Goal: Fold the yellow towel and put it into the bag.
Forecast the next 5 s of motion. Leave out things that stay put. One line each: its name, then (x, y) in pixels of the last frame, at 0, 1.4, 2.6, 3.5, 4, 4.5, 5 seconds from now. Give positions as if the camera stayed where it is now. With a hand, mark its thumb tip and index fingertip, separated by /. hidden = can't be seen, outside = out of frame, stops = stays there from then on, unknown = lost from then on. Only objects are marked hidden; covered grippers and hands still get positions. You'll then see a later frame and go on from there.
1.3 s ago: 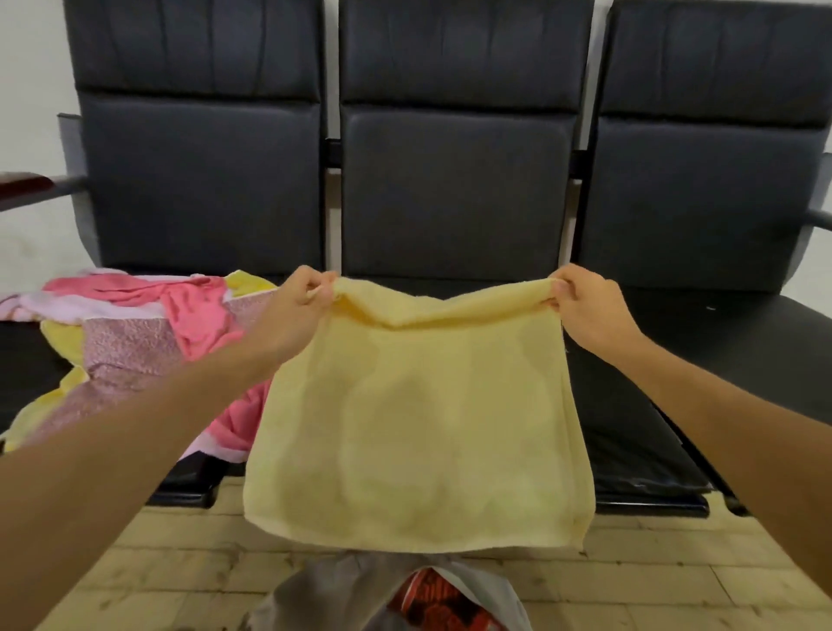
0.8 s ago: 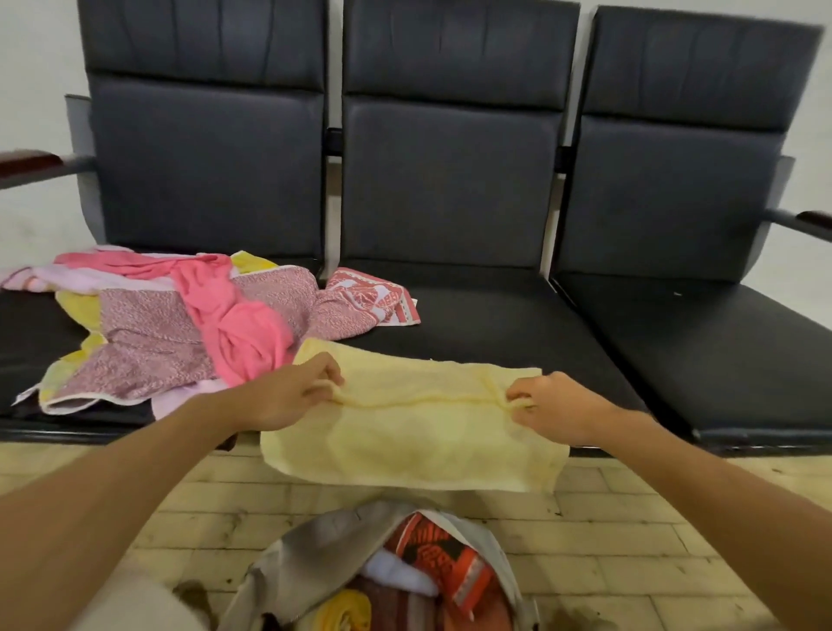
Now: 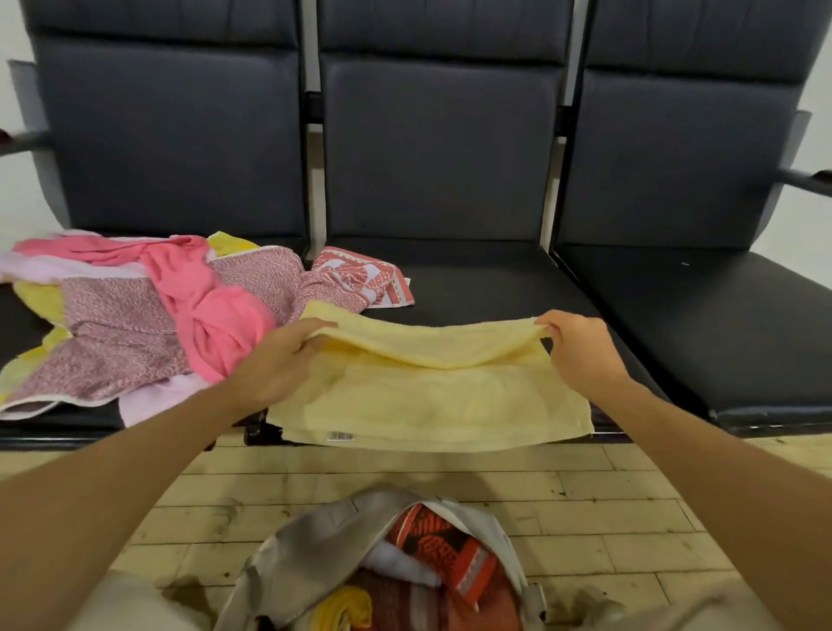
pale yellow towel: (435, 384) (426, 390) (477, 398) (432, 398) (442, 530) (436, 503) (467, 440)
left hand: (325, 335)/(341, 327) (298, 360)/(296, 358) (525, 367)/(527, 383) (377, 366)/(383, 302) (420, 490)/(417, 435) (421, 457)/(376, 431) (366, 378)/(361, 361)
right hand: (564, 336)/(538, 329) (544, 375)/(562, 391) (540, 348)/(520, 378) (437, 336)/(440, 345) (445, 468)/(423, 437) (511, 431)/(521, 438) (532, 349)/(501, 324)

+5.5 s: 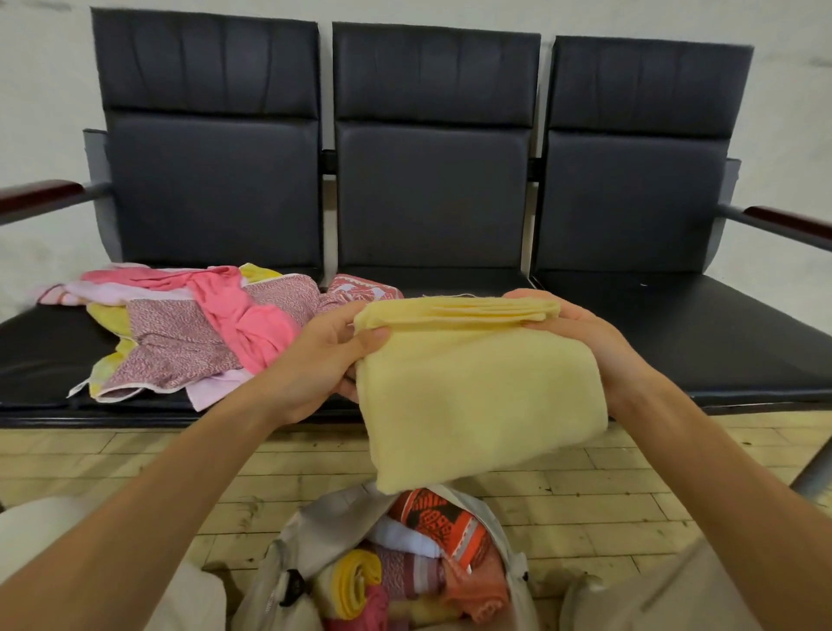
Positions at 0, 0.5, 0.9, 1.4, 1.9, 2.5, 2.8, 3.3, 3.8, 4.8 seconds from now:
pale yellow towel: (476, 390) (468, 397) (464, 390) (443, 381) (444, 398) (433, 393) (441, 384) (442, 357) (450, 355) (439, 367)
left hand: (390, 327)/(406, 316) (375, 350)/(407, 352) (395, 337)/(413, 347) (388, 358)/(394, 359) (390, 345)/(393, 330) (385, 353)/(401, 323) (381, 357)/(400, 327) (359, 299)/(391, 320) (398, 349)/(406, 347) (379, 336)/(383, 319)
right hand: (515, 317)/(503, 301) (532, 331)/(530, 338) (503, 326)/(488, 319) (497, 340)/(477, 324) (514, 298)/(471, 350) (506, 391)/(481, 378) (509, 389)/(491, 358) (505, 331)/(490, 305) (498, 329)/(489, 320) (491, 340)/(483, 332)

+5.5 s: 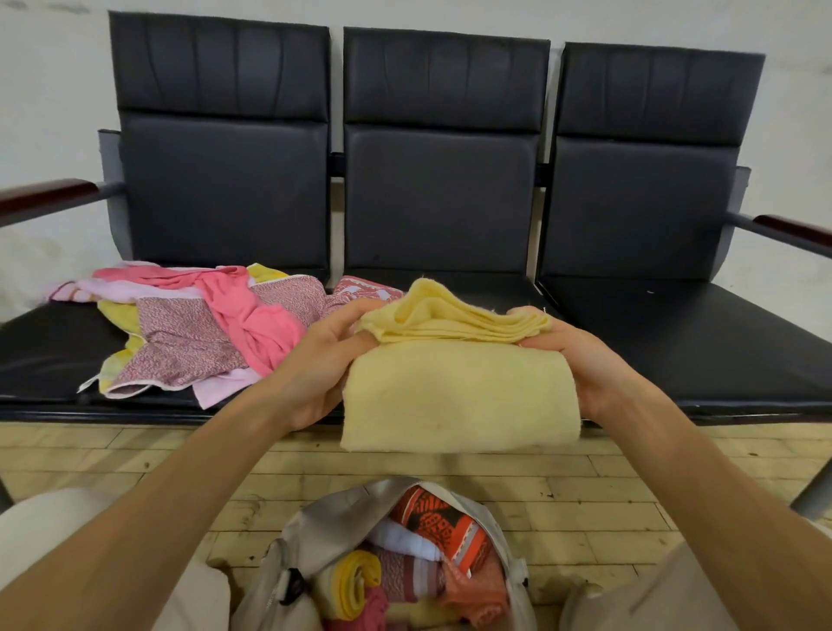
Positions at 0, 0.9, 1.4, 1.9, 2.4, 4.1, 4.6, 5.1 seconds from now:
pale yellow towel: (459, 373) (449, 378) (467, 377) (467, 369) (452, 439) (503, 562) (459, 560) (400, 619)
left hand: (389, 330)/(407, 314) (404, 361)/(404, 343) (405, 358)/(417, 326) (377, 339)/(409, 333) (431, 462)/(460, 436) unknown
right hand: (505, 347)/(493, 324) (498, 367)/(480, 343) (518, 353)/(504, 320) (539, 301)/(511, 335) (507, 390)/(474, 345) (538, 575)/(526, 552) (491, 579)/(482, 555) outside/(444, 623)

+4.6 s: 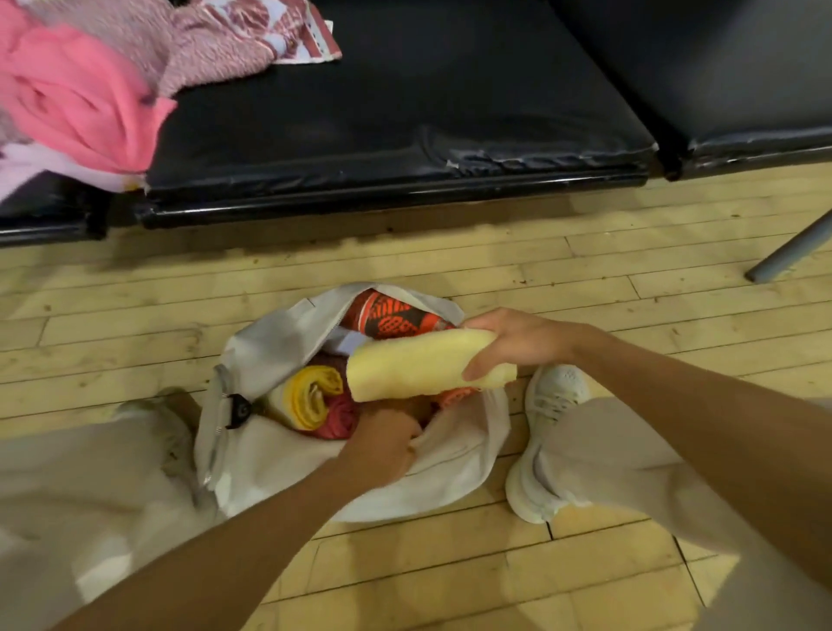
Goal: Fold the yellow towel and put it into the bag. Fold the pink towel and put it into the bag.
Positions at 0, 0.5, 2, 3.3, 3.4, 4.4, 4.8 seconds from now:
pale yellow towel: (426, 364) (371, 417) hidden hidden (401, 444) stops
bright pink towel: (71, 91) (71, 91) (96, 81) (356, 171) (371, 180) (376, 208) (394, 222)
left hand: (411, 441)/(407, 444) (433, 470)/(437, 471) outside (262, 61)/(241, 50) (294, 54)/(282, 40) (325, 76)/(336, 90) (289, 90)/(320, 127)
right hand: (465, 375)/(453, 353) (428, 429)/(417, 411) (40, 125)/(75, 114) (391, 53)/(409, 70) (424, 110)/(437, 112) outside outside/(500, 9)

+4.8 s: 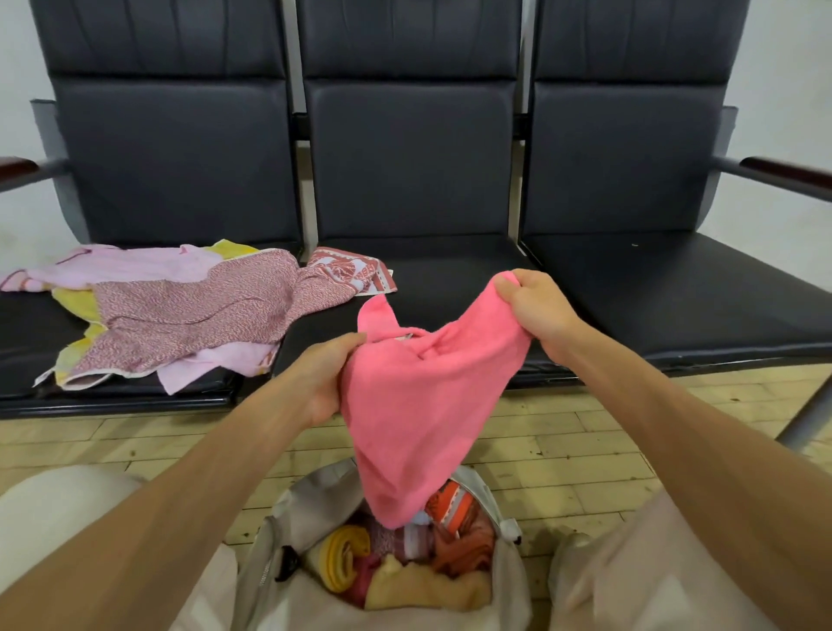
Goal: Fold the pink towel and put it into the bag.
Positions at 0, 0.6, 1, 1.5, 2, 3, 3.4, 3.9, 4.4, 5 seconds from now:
bright pink towel: (422, 397) (445, 407) (427, 393) (418, 415) (388, 427) (403, 388) (403, 404) (398, 362) (409, 424) (410, 335)
left hand: (370, 334)/(382, 350) (414, 382)/(420, 390) (346, 325)/(360, 332) (304, 294)/(311, 304) (299, 337)/(314, 319) (252, 264)/(262, 265) (281, 299)/(282, 276) (253, 262)/(244, 297) (275, 254)/(289, 273) (245, 248)/(248, 260)
right hand: (502, 282)/(487, 297) (527, 267)/(516, 282) (560, 277)/(548, 285) (482, 304)/(486, 315) (513, 327)/(514, 320) (541, 269)/(534, 271) (519, 275)/(521, 264) (536, 267)/(530, 288) (511, 287)/(486, 291) (567, 241)/(561, 245)

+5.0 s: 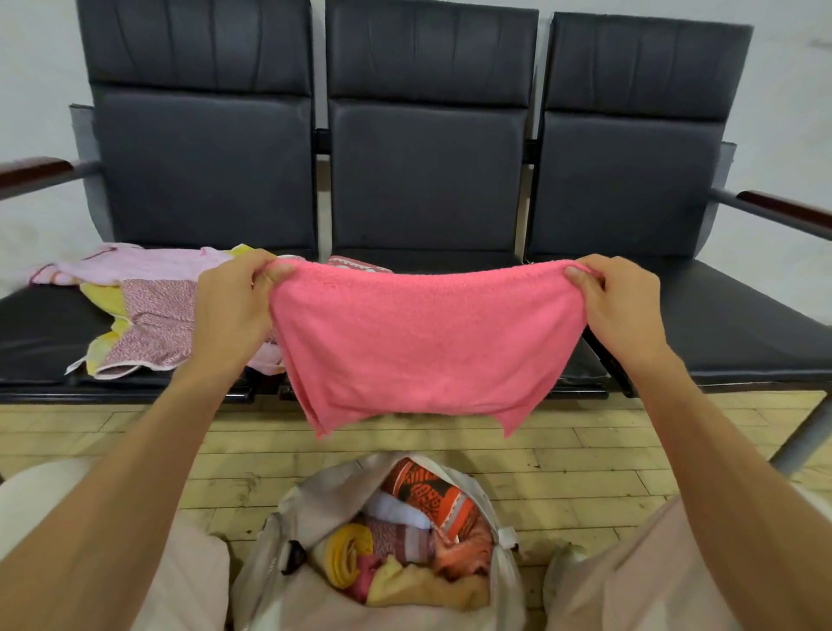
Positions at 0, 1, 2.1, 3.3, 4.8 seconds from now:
bright pink towel: (426, 342) (423, 380) (409, 334) (409, 350) (404, 365)
left hand: (283, 255)/(283, 266) (291, 279)/(300, 278) (311, 246)/(312, 246) (338, 328)/(340, 329) (313, 341)/(309, 340)
right hand: (575, 263)/(568, 266) (564, 284)/(572, 280) (518, 238)/(517, 239) (502, 322)/(483, 319) (488, 363)/(490, 358)

